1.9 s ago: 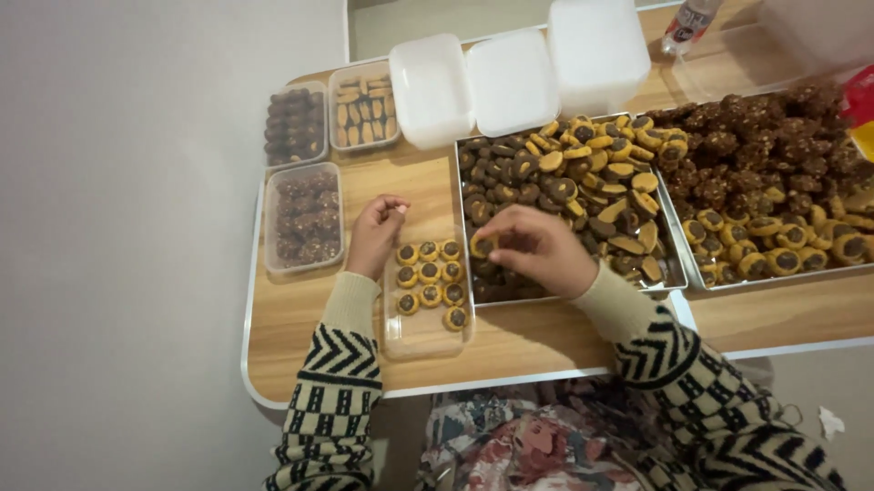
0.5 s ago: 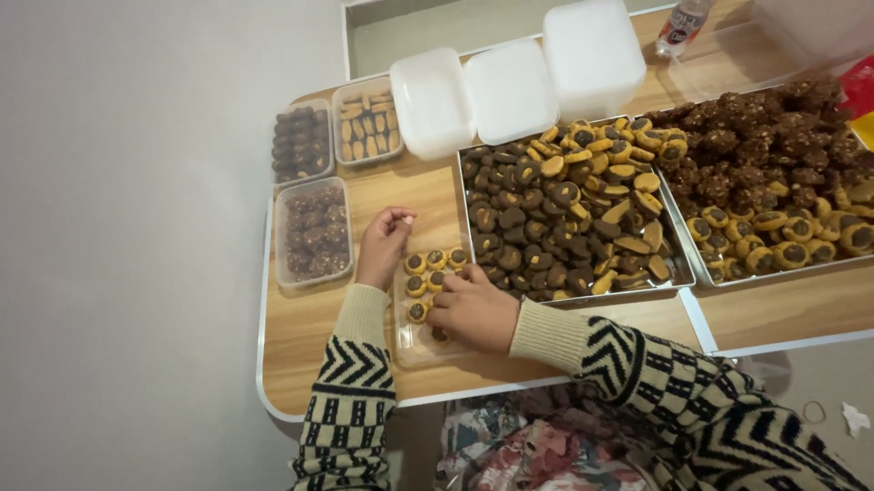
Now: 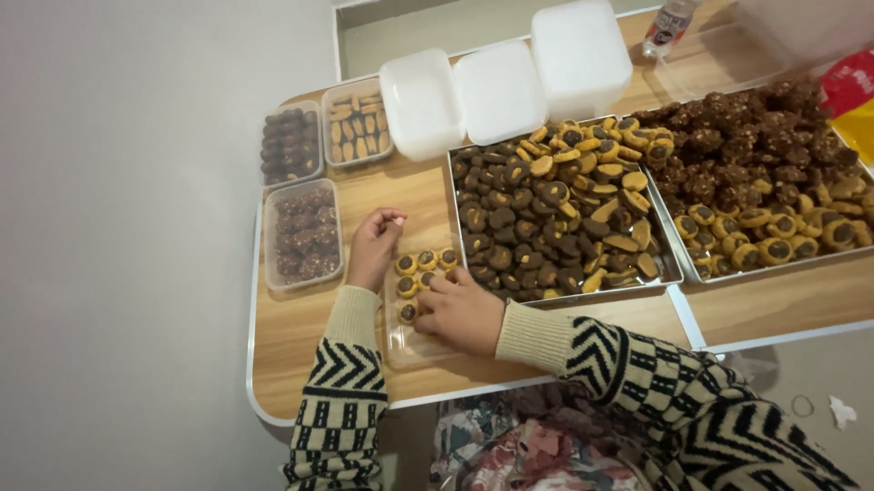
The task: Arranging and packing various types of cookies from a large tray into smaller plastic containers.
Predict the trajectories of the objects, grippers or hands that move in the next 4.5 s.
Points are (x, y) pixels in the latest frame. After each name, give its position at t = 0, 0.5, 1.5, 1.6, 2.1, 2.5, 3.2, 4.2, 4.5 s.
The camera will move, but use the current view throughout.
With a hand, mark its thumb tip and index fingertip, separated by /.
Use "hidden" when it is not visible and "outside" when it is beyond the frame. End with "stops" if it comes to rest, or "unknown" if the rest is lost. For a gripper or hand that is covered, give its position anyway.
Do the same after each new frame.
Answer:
round yellow cookie with chocolate center: hidden hidden (573, 167) (574, 168) (570, 167) (504, 199) (414, 339) stops
right hand: (433, 332)/(429, 326) (455, 283)/(447, 275) (570, 179)/(572, 170) (570, 183)/(572, 173) (567, 185)/(577, 157) (501, 216)/(507, 185) (428, 351)/(417, 336) (436, 338)/(421, 315) (434, 347)/(420, 318)

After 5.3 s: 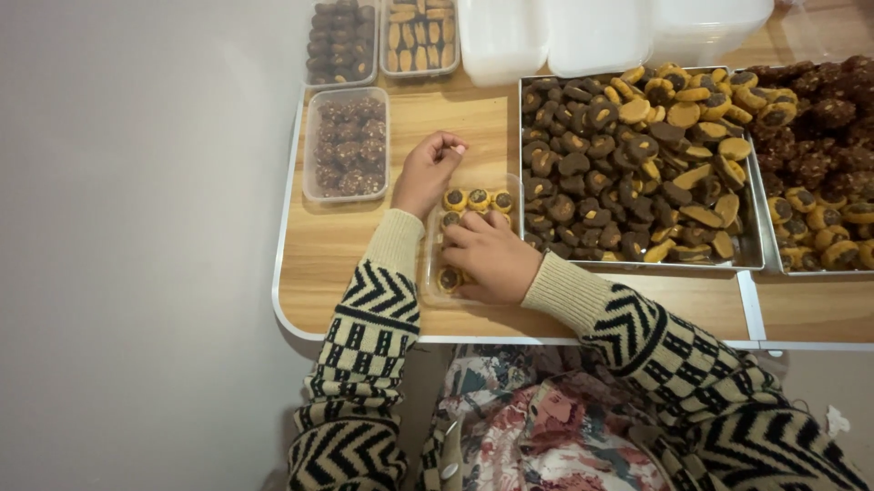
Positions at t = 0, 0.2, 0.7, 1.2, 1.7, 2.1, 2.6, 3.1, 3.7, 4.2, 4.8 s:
left hand: (460, 149)/(466, 142) (460, 147)/(467, 140) (461, 149)/(467, 141) (459, 150)/(465, 142) (455, 147)/(463, 151) (454, 148)/(461, 150) (450, 148)/(456, 149) (453, 150)/(461, 152) (451, 156)/(456, 158) (446, 159)/(453, 154) (443, 162)/(450, 156)
right hand: (460, 293)/(451, 264) (459, 293)/(449, 265) (455, 293)/(451, 263) (455, 280)/(453, 251) (585, 151)/(591, 133) (659, 112)/(668, 104) (713, 104)/(714, 107) (706, 121)/(714, 104) (699, 128)/(711, 106) (707, 133)/(715, 93) (700, 144)/(715, 102)

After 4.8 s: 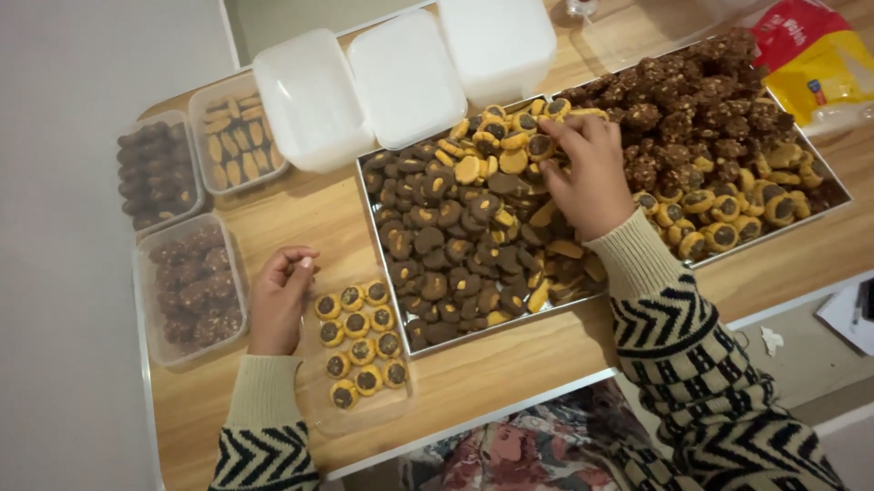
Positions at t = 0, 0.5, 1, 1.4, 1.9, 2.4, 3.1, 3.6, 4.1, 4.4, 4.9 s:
round yellow cookie with chocolate center: (541, 146) (541, 152) (540, 157) (542, 158) (540, 161) (540, 159) (542, 162) (541, 159) (541, 159) (544, 159) (552, 168)
right hand: (546, 168)/(541, 128) (549, 172)/(538, 141) (538, 170)/(537, 142) (533, 166)/(539, 144) (544, 149)/(540, 144) (535, 166)/(539, 141) (535, 156)/(538, 143) (551, 149)/(544, 138) (566, 148)/(541, 141) (568, 147)/(542, 141) (559, 151)/(542, 141)

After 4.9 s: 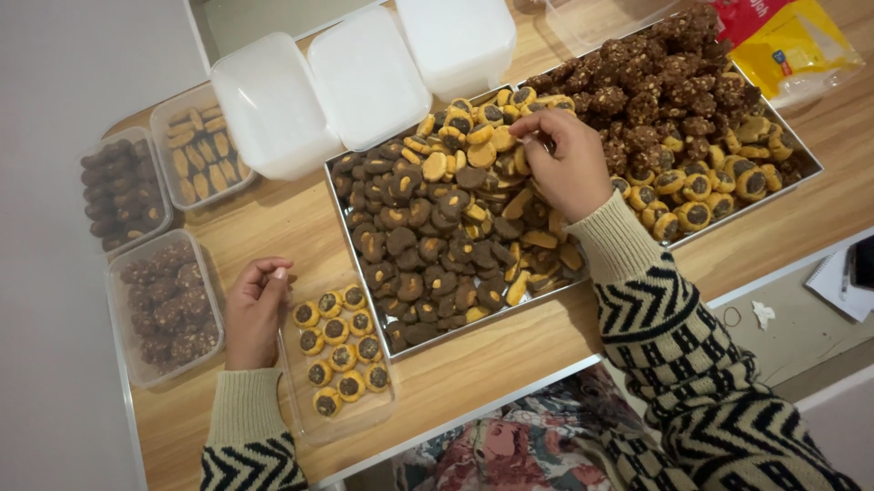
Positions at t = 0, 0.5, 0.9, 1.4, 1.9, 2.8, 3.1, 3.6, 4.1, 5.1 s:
right hand: (528, 141)/(511, 132) (482, 181)/(478, 165) (482, 190)/(479, 170) (484, 170)/(491, 167) (482, 173)/(494, 173) (486, 181)/(484, 173) (487, 182)/(489, 175) stops

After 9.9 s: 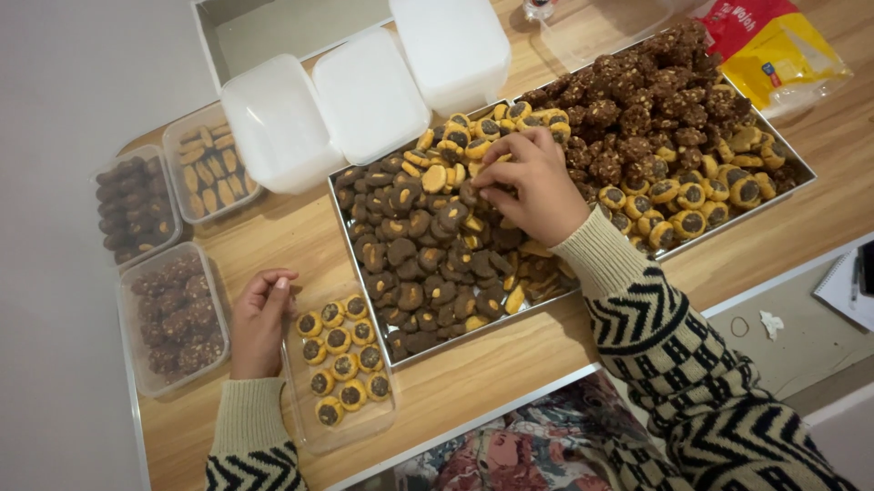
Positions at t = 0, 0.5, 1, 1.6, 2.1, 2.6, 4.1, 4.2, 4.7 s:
right hand: (482, 191)/(481, 188) (492, 180)/(501, 176) (526, 149)/(540, 146) (523, 150)/(514, 140) (518, 158)/(511, 143) (516, 160)/(512, 149) (516, 157)/(499, 151) stops

